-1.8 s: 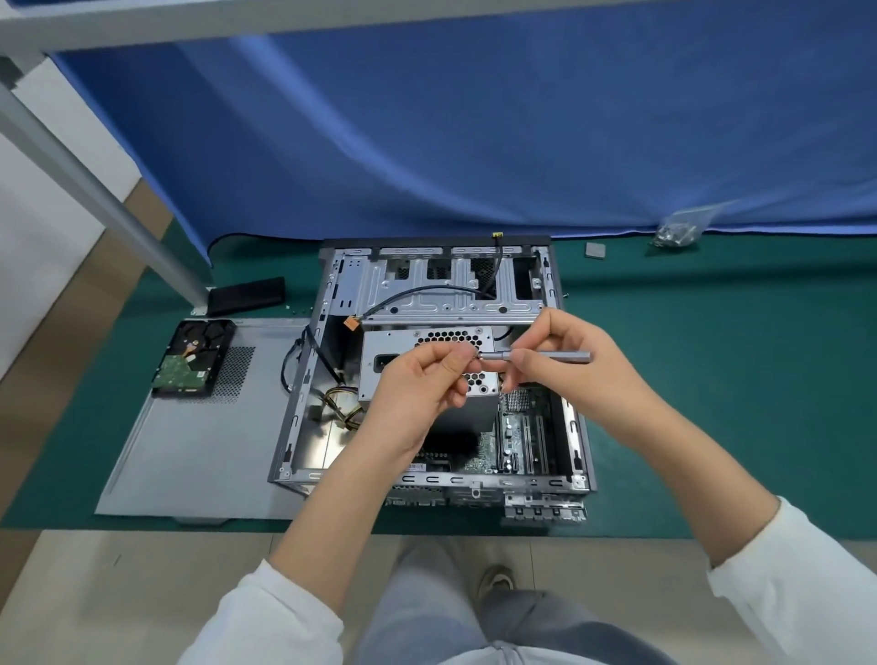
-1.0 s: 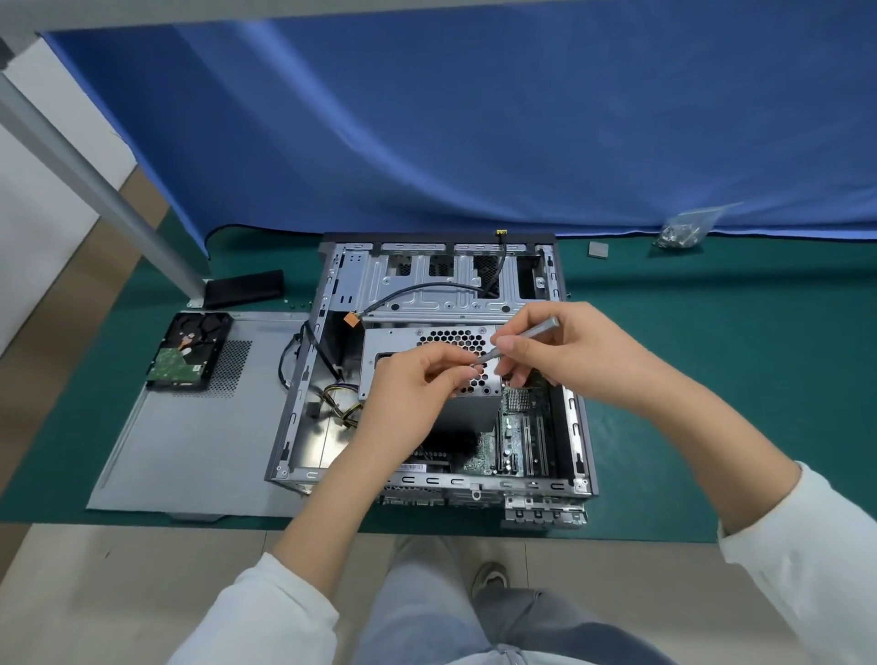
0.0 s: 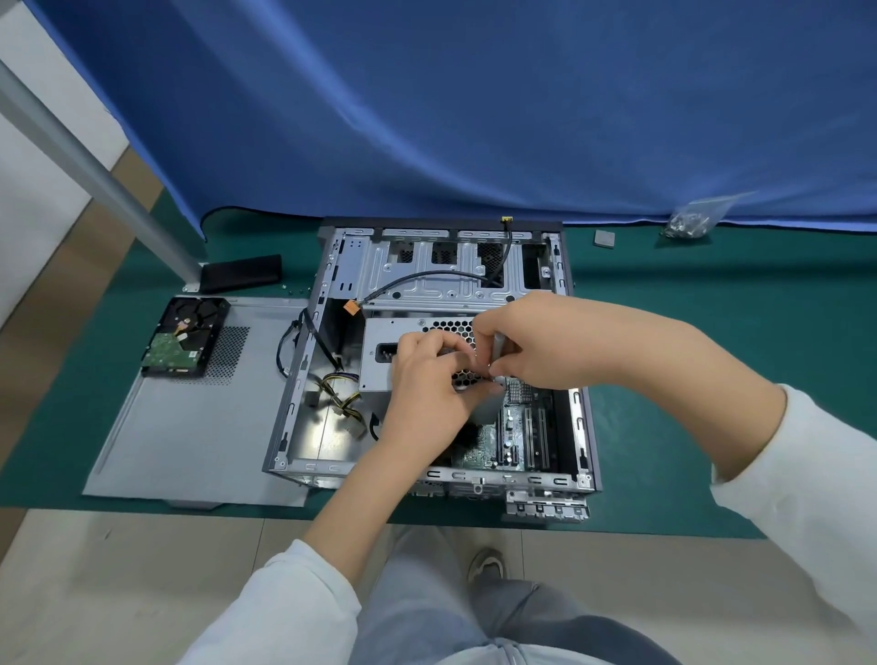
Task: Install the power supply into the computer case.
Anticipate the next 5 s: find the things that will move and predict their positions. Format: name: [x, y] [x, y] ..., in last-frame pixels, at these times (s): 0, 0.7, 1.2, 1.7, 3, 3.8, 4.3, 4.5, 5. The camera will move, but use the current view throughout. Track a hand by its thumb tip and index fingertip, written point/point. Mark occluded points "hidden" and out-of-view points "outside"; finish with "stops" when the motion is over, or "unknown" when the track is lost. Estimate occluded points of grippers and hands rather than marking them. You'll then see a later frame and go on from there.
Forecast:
slim silver screwdriver: [497, 352] hidden hidden hidden hidden hidden hidden hidden [494, 288]
left hand: [499, 378]/[481, 370] [508, 407]/[473, 311] [505, 400]/[470, 312] [507, 399]/[470, 312] [507, 397]/[472, 309] [505, 397]/[471, 312] [506, 402]/[470, 317] [509, 400]/[472, 310] [446, 319]/[427, 318]
right hand: [487, 365]/[480, 368] [491, 347]/[491, 344] [483, 357]/[513, 346] [484, 350]/[519, 348] [490, 351]/[499, 340] [502, 347]/[520, 349] [503, 342]/[515, 350] [503, 344]/[525, 358] [511, 284]/[510, 291]

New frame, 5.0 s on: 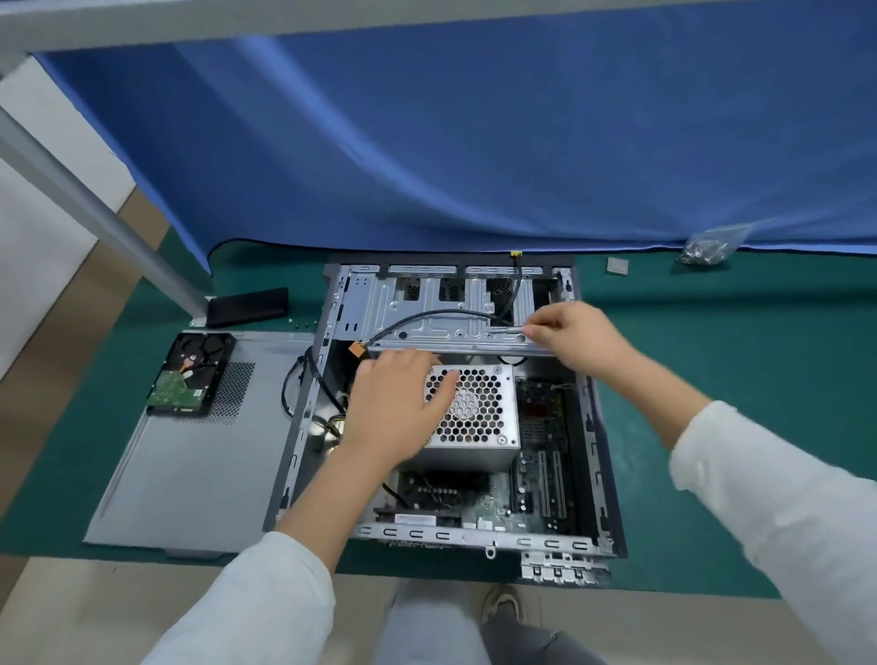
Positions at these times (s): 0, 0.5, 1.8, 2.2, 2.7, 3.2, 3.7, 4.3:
gray metal power supply: [441, 411] [443, 412] [396, 333] [378, 315] [417, 330] [476, 375] [510, 393] [507, 407]
slim silver screwdriver: [504, 330] [471, 343] hidden hidden hidden hidden hidden hidden
left hand: [454, 370]/[435, 363] [453, 369]/[440, 362] [399, 406]/[393, 244] [252, 276]/[297, 180] [335, 258]/[378, 291] [344, 362]/[351, 357] [348, 330]/[338, 326] [368, 336]/[391, 383]
right hand: [522, 327]/[521, 333] [500, 339]/[490, 333] [451, 289]/[406, 320] [426, 231]/[423, 266] [442, 252]/[429, 273] [463, 347]/[482, 202] [514, 387]/[507, 226] [517, 403]/[467, 249]

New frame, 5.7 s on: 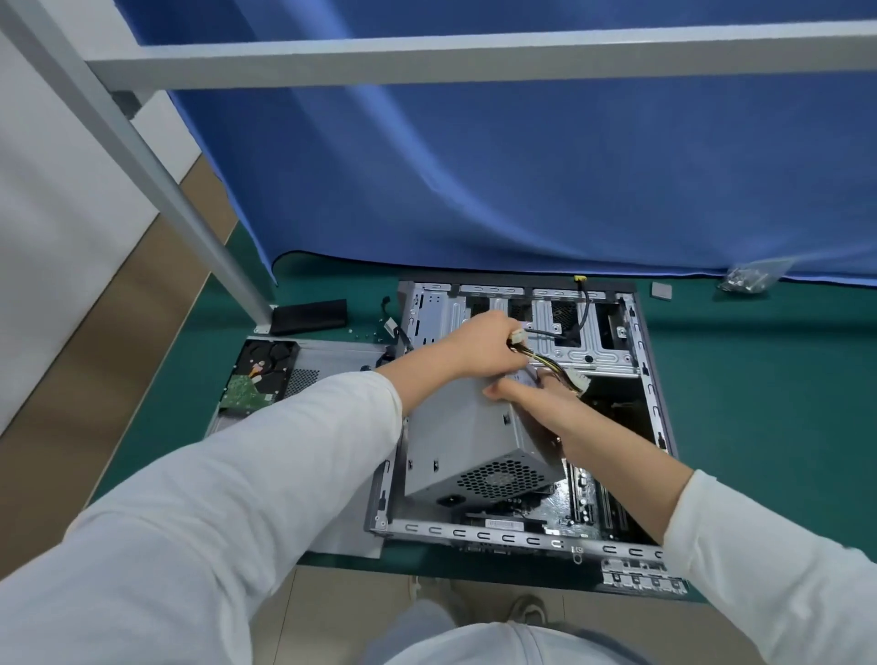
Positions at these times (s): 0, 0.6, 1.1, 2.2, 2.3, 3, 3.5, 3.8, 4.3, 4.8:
gray metal power supply: [477, 439] [452, 448] [431, 449] [436, 445] [438, 443] [435, 445] [431, 443] [433, 445] stops
left hand: [520, 359]/[509, 358] [478, 393]/[476, 379] [454, 396]/[458, 369] [439, 511]/[491, 408] [442, 510]/[493, 411] [443, 507]/[478, 420] [426, 428]/[404, 400] [423, 427]/[407, 400] [445, 508]/[466, 383] [450, 513]/[493, 425]
right hand: [483, 392]/[508, 383] [425, 431]/[460, 431] [456, 421]/[467, 414] [551, 483]/[523, 418] [556, 482]/[525, 416] [556, 484]/[522, 417] [443, 439]/[447, 422] [443, 441]/[450, 423] [491, 420]/[501, 403] [546, 480]/[518, 417]

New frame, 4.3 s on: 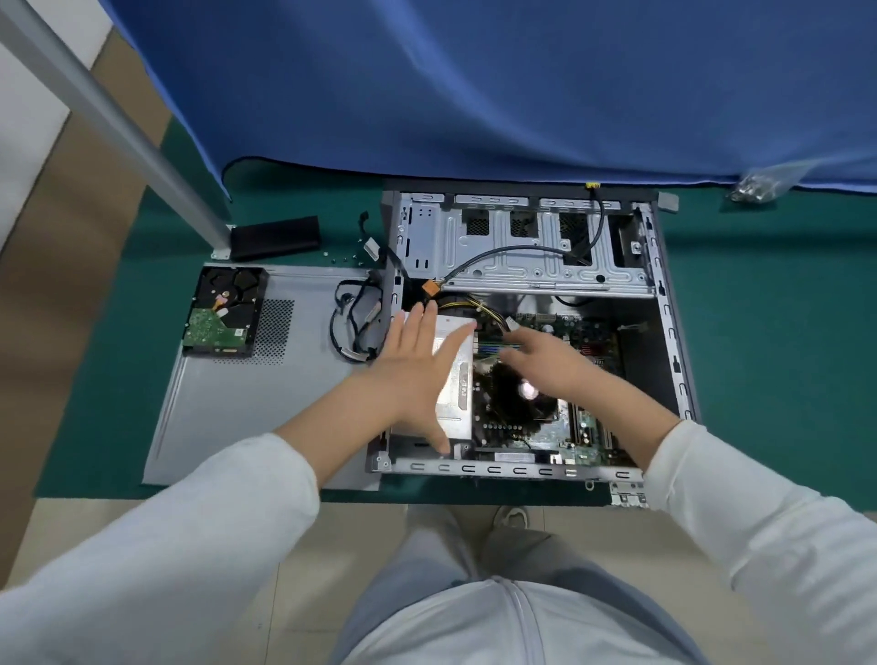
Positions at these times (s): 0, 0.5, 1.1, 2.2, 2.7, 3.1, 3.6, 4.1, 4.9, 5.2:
gray metal power supply: [438, 380] [436, 382] [440, 362] [426, 365] [425, 399] stops
left hand: [450, 444]/[469, 310] [456, 449]/[500, 356] [485, 391]/[457, 276] [393, 321]/[401, 327] [389, 322]/[391, 323] [389, 321]/[392, 326] [391, 321]/[392, 328] [390, 322]/[388, 318] [390, 321]/[399, 325] [389, 322]/[399, 331]
right hand: [496, 350]/[504, 331] [550, 407]/[520, 345] [508, 403]/[534, 391] [422, 315]/[436, 316] [418, 350]/[428, 362] [424, 346]/[422, 359] [425, 343]/[420, 354] [424, 346]/[420, 362] [425, 346]/[424, 356] [487, 313]/[484, 305]

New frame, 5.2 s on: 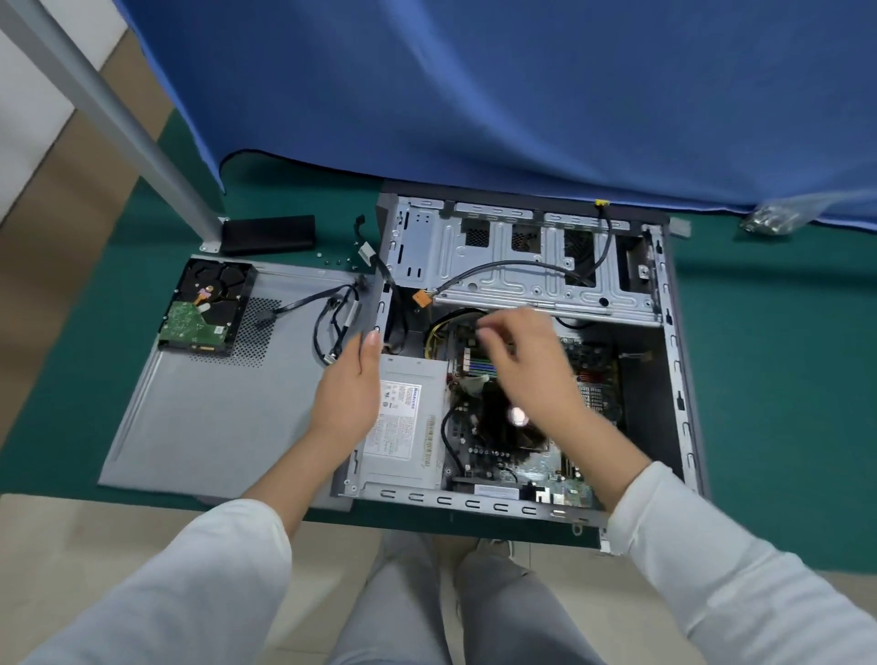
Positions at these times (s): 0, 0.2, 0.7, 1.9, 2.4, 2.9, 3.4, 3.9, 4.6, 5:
slim silver screwdriver: hidden [553, 305] [550, 300] [408, 192] [408, 189] [408, 191] [434, 294] [481, 401] [484, 429] [483, 459]
small screw: hidden hidden hidden hidden hidden [351, 249] [400, 287] [447, 419] [446, 438] [442, 452]
left hand: [373, 331]/[385, 342] [372, 332]/[377, 336] [368, 333]/[371, 334] [316, 250]/[317, 251] [344, 247]/[346, 245] [347, 246]/[348, 244] [394, 289]/[399, 286] [441, 414]/[451, 412] [399, 420]/[399, 406] [435, 461]/[446, 445]
right hand: [479, 330]/[477, 321] [557, 308]/[567, 294] [547, 302]/[554, 302] [403, 213]/[401, 219] [402, 211]/[399, 217] [404, 211]/[401, 219] [407, 301]/[396, 281] [449, 430]/[445, 425] [450, 438]/[447, 440] [447, 456]/[442, 457]

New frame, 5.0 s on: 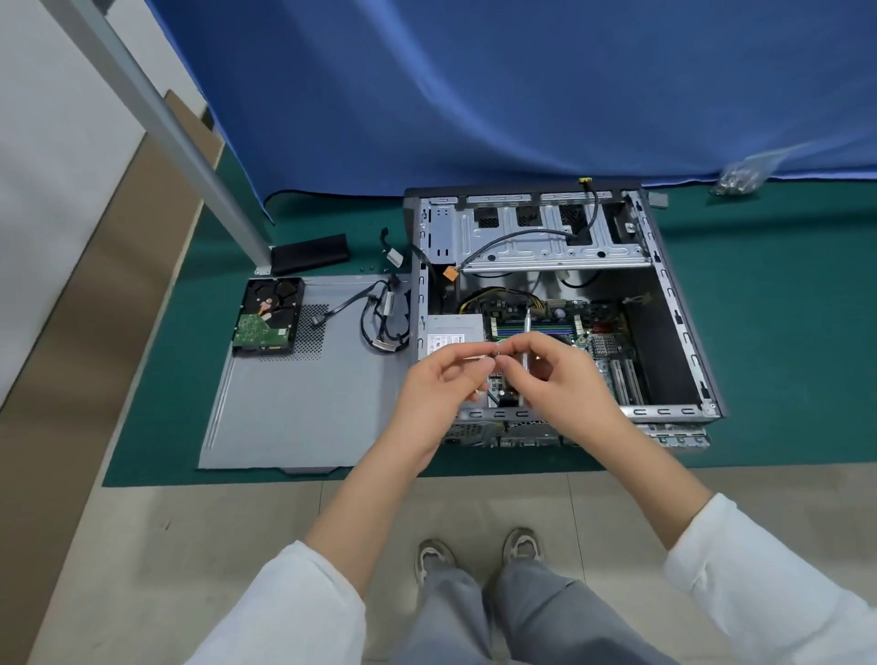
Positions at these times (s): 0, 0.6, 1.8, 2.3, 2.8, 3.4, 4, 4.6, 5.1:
slim silver screwdriver: [526, 354] [505, 397] [464, 463] [427, 482] stops
small screw: [495, 355] [480, 377] [449, 422] hidden hidden hidden hidden hidden hidden
left hand: [490, 363]/[497, 349] [471, 386]/[477, 379] [447, 417]/[451, 412] [427, 428]/[432, 432] [427, 427]/[436, 432] [428, 428]/[435, 431] [437, 428]/[437, 432] stops
right hand: [498, 358]/[495, 357] [499, 404]/[487, 355] [455, 463]/[447, 459] [403, 485]/[426, 478] [406, 480]/[430, 472] [419, 476]/[418, 474] [420, 477]/[424, 480] [419, 471]/[416, 478] [418, 469]/[418, 479]

